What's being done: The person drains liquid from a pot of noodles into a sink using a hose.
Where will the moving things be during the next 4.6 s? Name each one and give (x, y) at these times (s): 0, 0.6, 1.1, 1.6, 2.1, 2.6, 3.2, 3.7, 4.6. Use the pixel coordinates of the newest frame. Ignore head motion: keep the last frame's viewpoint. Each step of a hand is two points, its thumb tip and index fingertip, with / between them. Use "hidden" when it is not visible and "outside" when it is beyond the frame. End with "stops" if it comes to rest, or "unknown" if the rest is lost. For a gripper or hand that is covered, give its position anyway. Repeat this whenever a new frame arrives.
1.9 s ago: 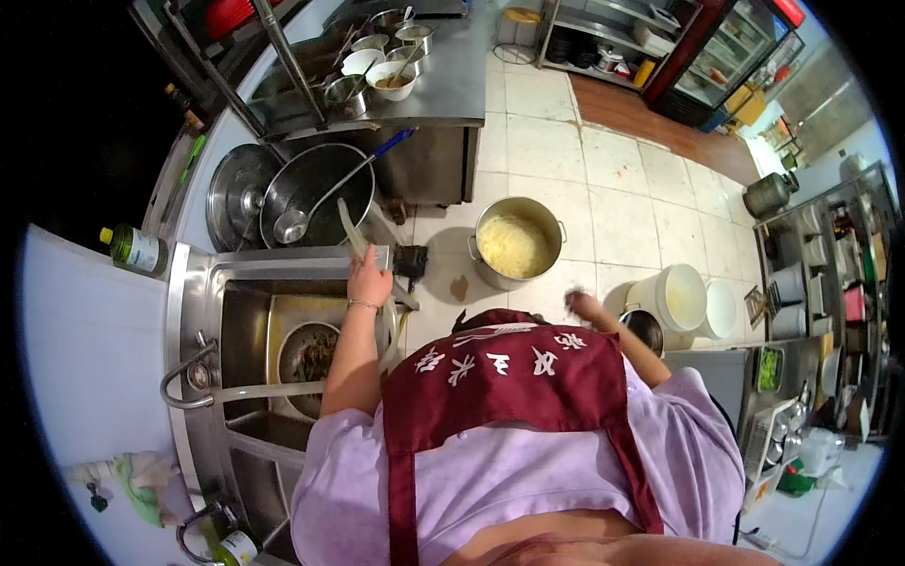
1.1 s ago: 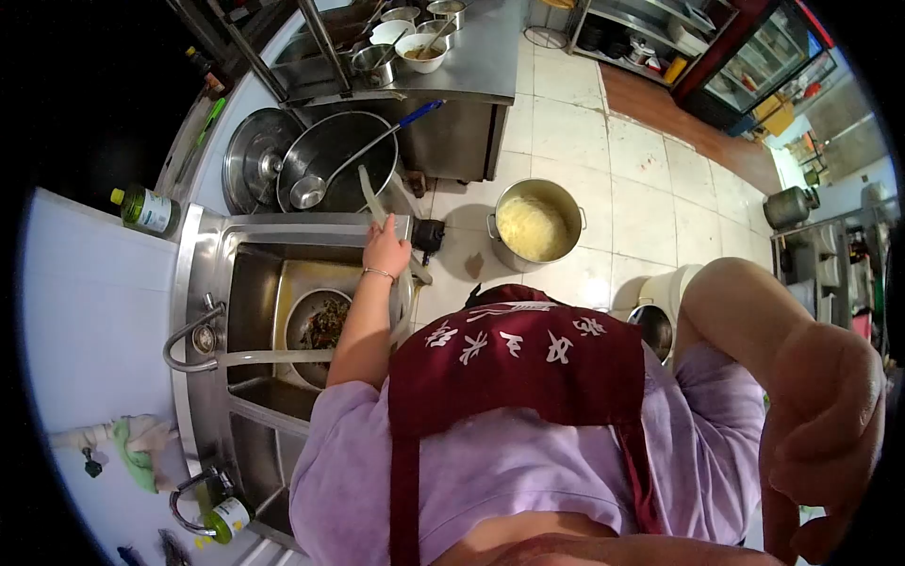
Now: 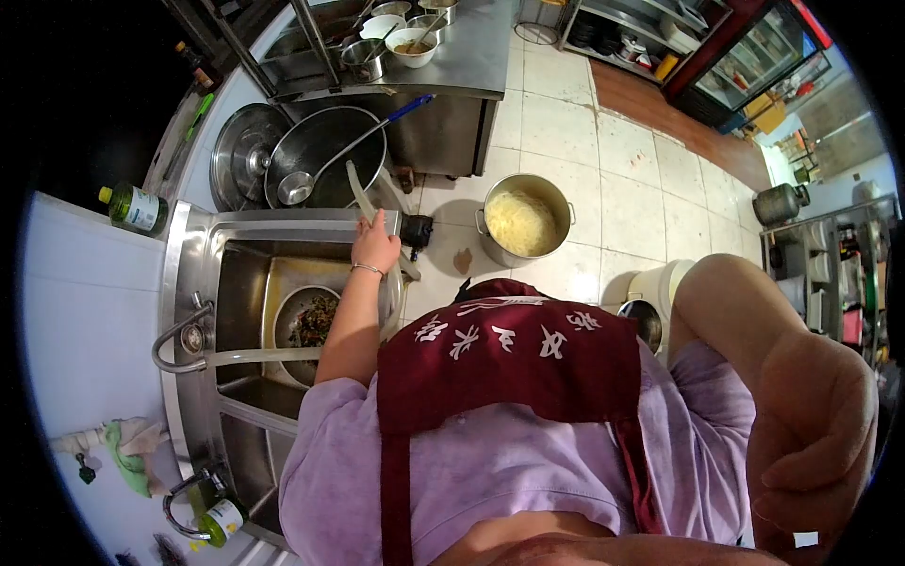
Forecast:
right hand: (797, 547)/(795, 557) (786, 536)/(779, 531) (800, 528)/(795, 511) (812, 534)/(810, 526) (802, 541)/(801, 532) (797, 531)/(796, 522) (805, 541)/(797, 529) (623, 184)/(626, 185) (578, 267)/(580, 270)

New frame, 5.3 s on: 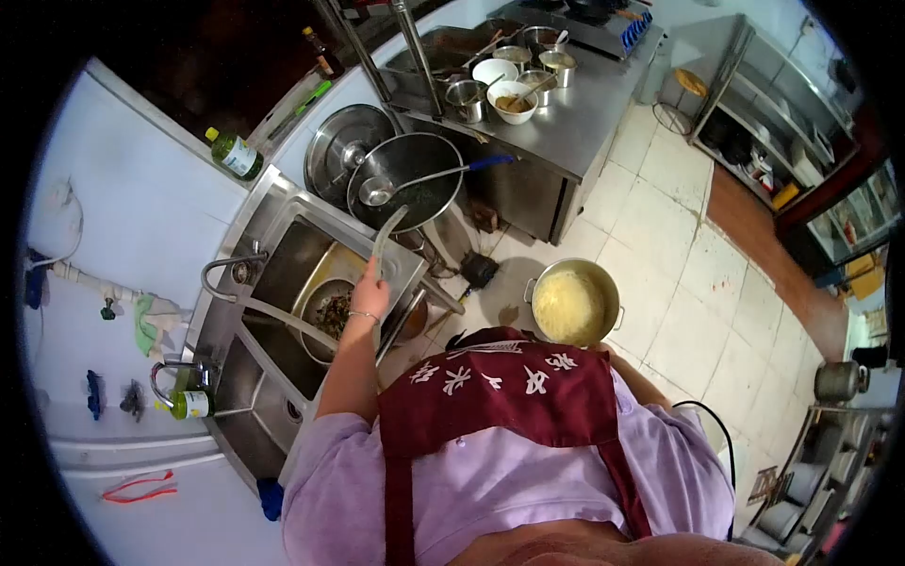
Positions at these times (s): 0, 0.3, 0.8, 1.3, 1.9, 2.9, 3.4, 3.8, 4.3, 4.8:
right hand: (582, 357)/(583, 359) (568, 347)/(569, 350) (557, 343)/(559, 345) (557, 348)/(559, 351) stops

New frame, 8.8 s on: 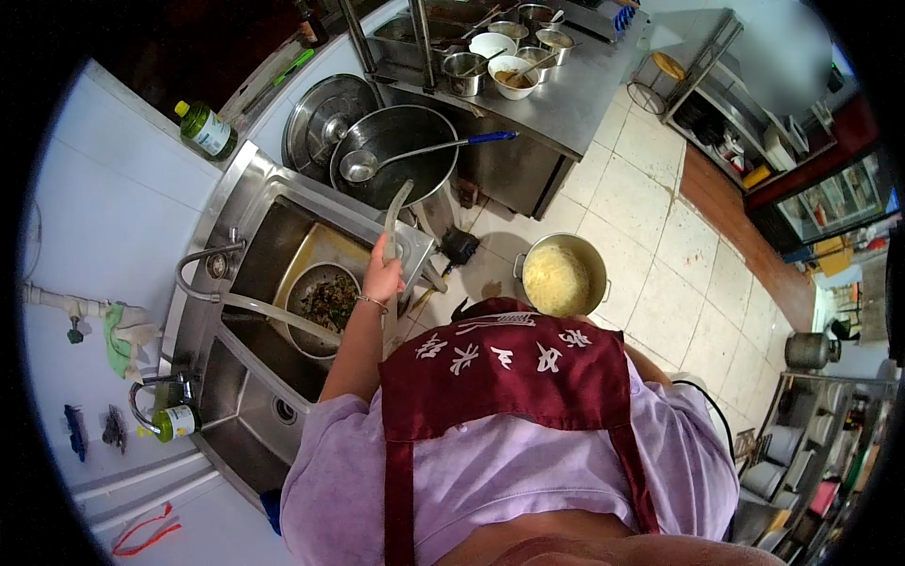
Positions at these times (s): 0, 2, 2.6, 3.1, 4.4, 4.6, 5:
translucent water hose: (389, 229) (360, 222) (365, 229) (377, 232) (399, 224) stops
left hand: (397, 262)/(385, 235) (369, 250)/(353, 223) (376, 256)/(361, 231) (388, 261)/(374, 236) (408, 263)/(399, 236) stops

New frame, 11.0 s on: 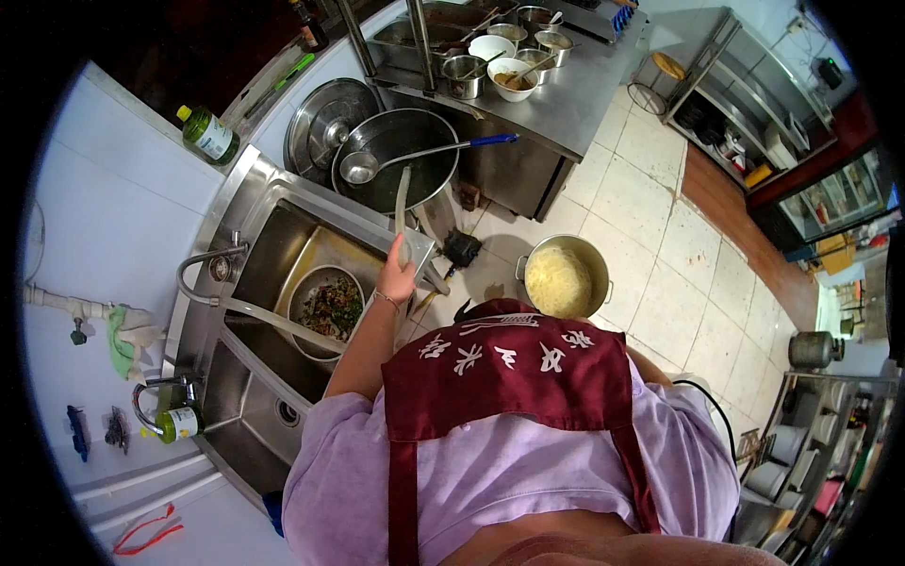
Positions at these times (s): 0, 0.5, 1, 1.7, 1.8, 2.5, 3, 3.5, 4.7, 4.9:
translucent water hose: (400, 225) (400, 224) (401, 224) (399, 225) (400, 226) (378, 242) (383, 271) (400, 305) (403, 349) (400, 361)
left hand: (411, 264)/(401, 237) (410, 264)/(401, 237) (412, 264)/(401, 237) (412, 264)/(401, 237) (411, 266)/(401, 240) (388, 275)/(375, 247) (391, 293)/(382, 277) (396, 365)/(385, 353) (315, 396)/(305, 388) (317, 395)/(305, 386)

